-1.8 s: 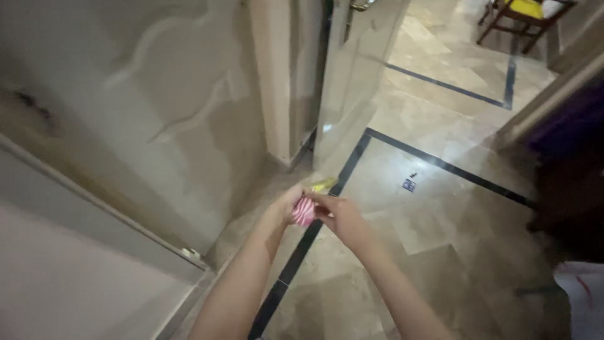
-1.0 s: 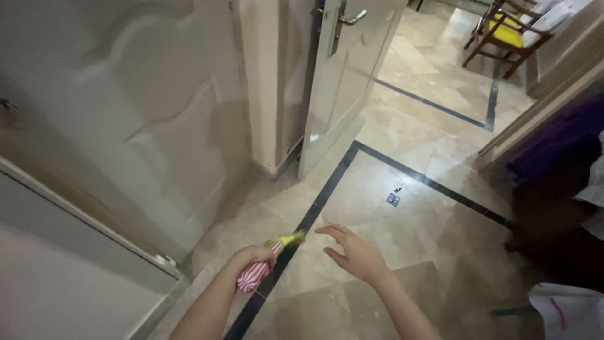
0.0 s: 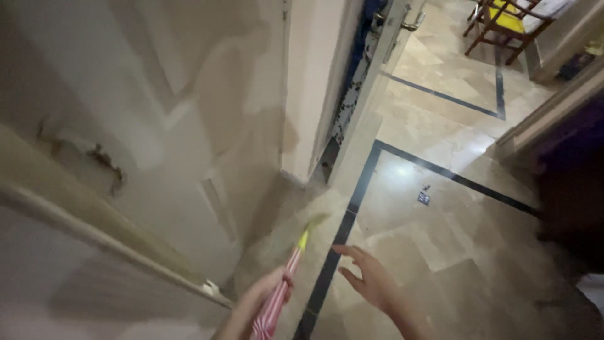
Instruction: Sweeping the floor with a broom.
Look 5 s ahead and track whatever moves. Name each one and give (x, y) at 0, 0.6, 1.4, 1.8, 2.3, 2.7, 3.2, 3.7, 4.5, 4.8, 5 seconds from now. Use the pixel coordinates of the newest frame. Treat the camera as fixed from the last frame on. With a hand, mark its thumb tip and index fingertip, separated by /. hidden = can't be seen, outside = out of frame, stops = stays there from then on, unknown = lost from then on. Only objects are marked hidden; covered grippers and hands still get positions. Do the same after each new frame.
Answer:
broom with red-and-white striped handle: (293, 262) (288, 243) (282, 222) (276, 216) (283, 221) (330, 220) (314, 232) (294, 223) (302, 237) (343, 235) (326, 242)
left hand: (291, 280)/(291, 287) (303, 278)/(287, 262) (291, 252)/(286, 251) (282, 249)/(271, 230) (291, 254)/(273, 235) (335, 245)/(323, 230) (329, 257)/(311, 240) (306, 252)/(293, 230) (315, 265)/(302, 252) (356, 267)/(337, 249) (348, 274)/(324, 260)
right hand: (341, 270)/(336, 247) (374, 252)/(367, 241) (368, 241)/(362, 230) (368, 240)/(363, 230) (366, 236)/(360, 229) (374, 230)/(368, 222) (379, 261)/(375, 252) (374, 237)/(369, 237) (376, 221)/(371, 220) (385, 233)/(379, 231) (386, 231)/(381, 230)

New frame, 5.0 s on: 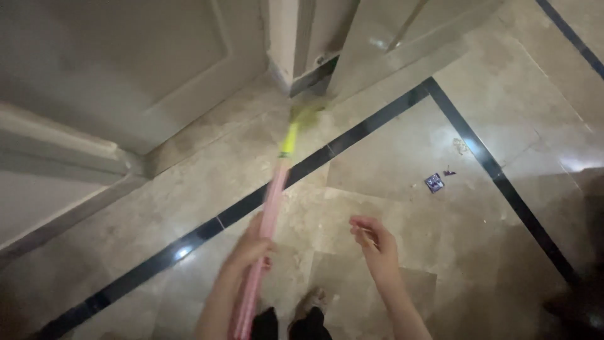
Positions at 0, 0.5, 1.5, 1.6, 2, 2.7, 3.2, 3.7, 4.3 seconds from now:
broom with red-and-white striped handle: (276, 192) (340, 230) (327, 239) (353, 237) (315, 233) (346, 238) (421, 241) (322, 296) (375, 289)
left hand: (273, 248)/(263, 211) (346, 273)/(327, 243) (349, 271)/(326, 254) (364, 272)/(341, 244) (337, 275)/(307, 247) (363, 288)/(333, 254) (429, 287)/(408, 249) outside/(315, 317) outside/(361, 314)
right hand: (357, 228)/(354, 221) (407, 286)/(399, 275) (445, 318)/(434, 304) (457, 297)/(447, 284) (487, 262)/(474, 248) (538, 248)/(523, 228) (533, 273)/(518, 255) (513, 271)/(498, 254) (491, 286)/(475, 266)

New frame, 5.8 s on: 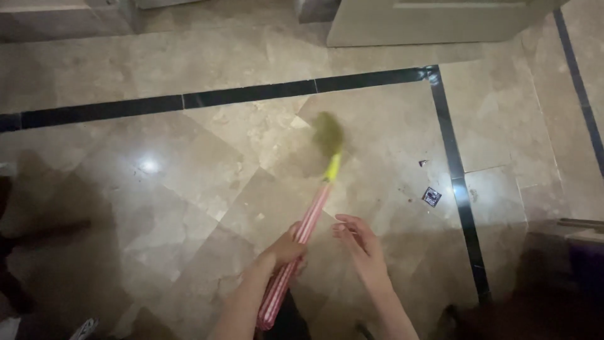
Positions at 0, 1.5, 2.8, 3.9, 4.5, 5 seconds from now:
broom with red-and-white striped handle: (316, 208) (244, 131) (302, 113) (417, 10) (462, 3) (417, 94)
left hand: (306, 248)/(297, 220) (257, 172)/(234, 147) (300, 150)/(291, 141) (389, 25)/(390, 33) outside (406, 23)/(408, 44)
right hand: (342, 229)/(337, 218) (377, 204)/(368, 201) (401, 159)/(393, 157) (438, 64)/(447, 69) (458, 18)/(425, 19) (410, 123)/(403, 119)

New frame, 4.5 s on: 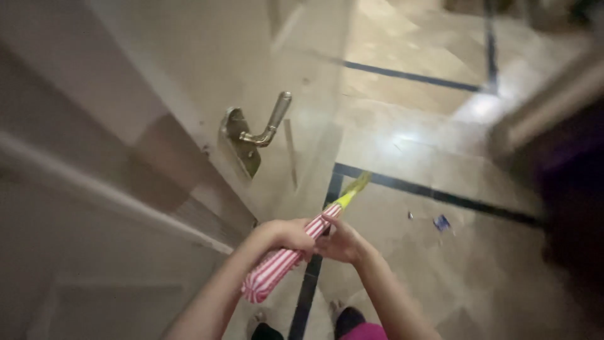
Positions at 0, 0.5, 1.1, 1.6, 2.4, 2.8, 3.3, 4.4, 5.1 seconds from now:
broom with red-and-white striped handle: (323, 220) (377, 281) outside (414, 322) outside (429, 256) (447, 335) outside (370, 333)
tiny purple wrapper scrap: (411, 215) (411, 215) (411, 215) (411, 215) (411, 215) (411, 215) (411, 215) (428, 201) (371, 158)
left hand: (310, 258)/(325, 235) (350, 318)/(356, 304) outside (381, 307)/(367, 318) outside (398, 254)/(392, 269) (406, 324)/(392, 336) unknown
right hand: (325, 215)/(309, 233) (382, 270)/(374, 272) outside (372, 310)/(393, 333) outside (392, 259)/(419, 269) (405, 326)/outside (331, 330)/outside (336, 312)/(360, 331)

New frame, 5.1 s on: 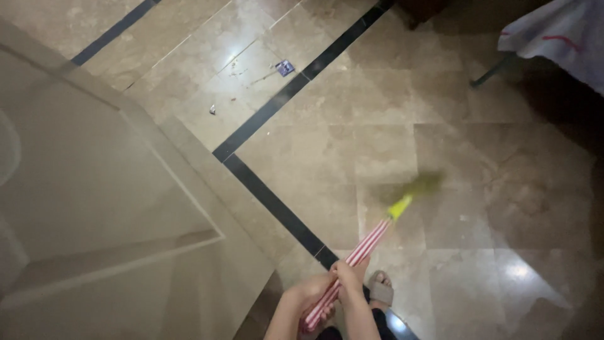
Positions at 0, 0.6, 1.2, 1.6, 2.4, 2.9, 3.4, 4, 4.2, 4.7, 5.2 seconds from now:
broom with red-and-white striped handle: (369, 243) (354, 209) (330, 187) (476, 255) (483, 160) (406, 134) (497, 149) (458, 67) (477, 90) (448, 62) (479, 45)
square purple wrapper: (285, 68) (285, 68) (285, 68) (285, 68) (285, 68) (285, 68) (307, 31) (247, 42) stops
left hand: (333, 271)/(333, 295) (313, 257)/(324, 288) (316, 242)/(331, 271) (444, 254)/(443, 279) (465, 196)/(473, 218) (406, 173)/(420, 187) (487, 168)/(498, 185) (455, 97)/(469, 115) (467, 106)/(477, 124) (449, 77)/(455, 99) (487, 73)/(502, 85)
right hand: (334, 263)/(361, 247) (325, 252)/(349, 226) (315, 237)/(332, 205) (431, 261)/(459, 266) (446, 199)/(472, 184) (389, 172)/(398, 154) (466, 179)/(484, 170) (440, 109)/(453, 83) (450, 119)/(462, 104) (429, 98)/(435, 90) (478, 78)/(483, 65)

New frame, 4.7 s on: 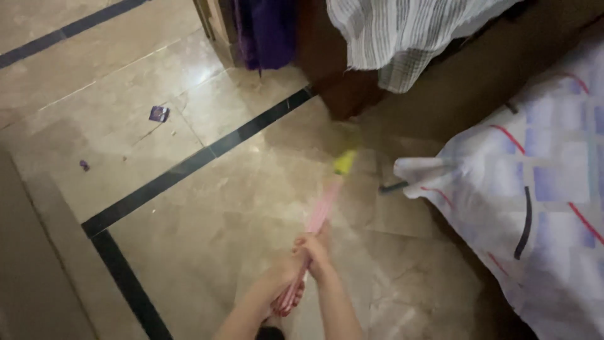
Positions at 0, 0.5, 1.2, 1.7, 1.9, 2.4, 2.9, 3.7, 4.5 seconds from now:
broom with red-and-white striped handle: (323, 208) (373, 177) (406, 130) (265, 174) (259, 156) (251, 133) (268, 113) (272, 104) (221, 134)
left hand: (305, 244)/(307, 273) (372, 215)/(385, 231) (412, 157)/(428, 174) (271, 212)/(294, 232) (257, 209)/(283, 225) (273, 179)/(294, 193) (285, 148)/(305, 162) (283, 143)/(303, 155) (221, 179)/(247, 193)
right hand: (301, 239)/(317, 222) (366, 214)/(379, 193) (401, 166)/(405, 156) (271, 209)/(276, 177) (265, 202)/(271, 170) (271, 180)/(271, 150) (282, 151)/(289, 125) (283, 142)/(283, 113) (224, 152)/(226, 154)

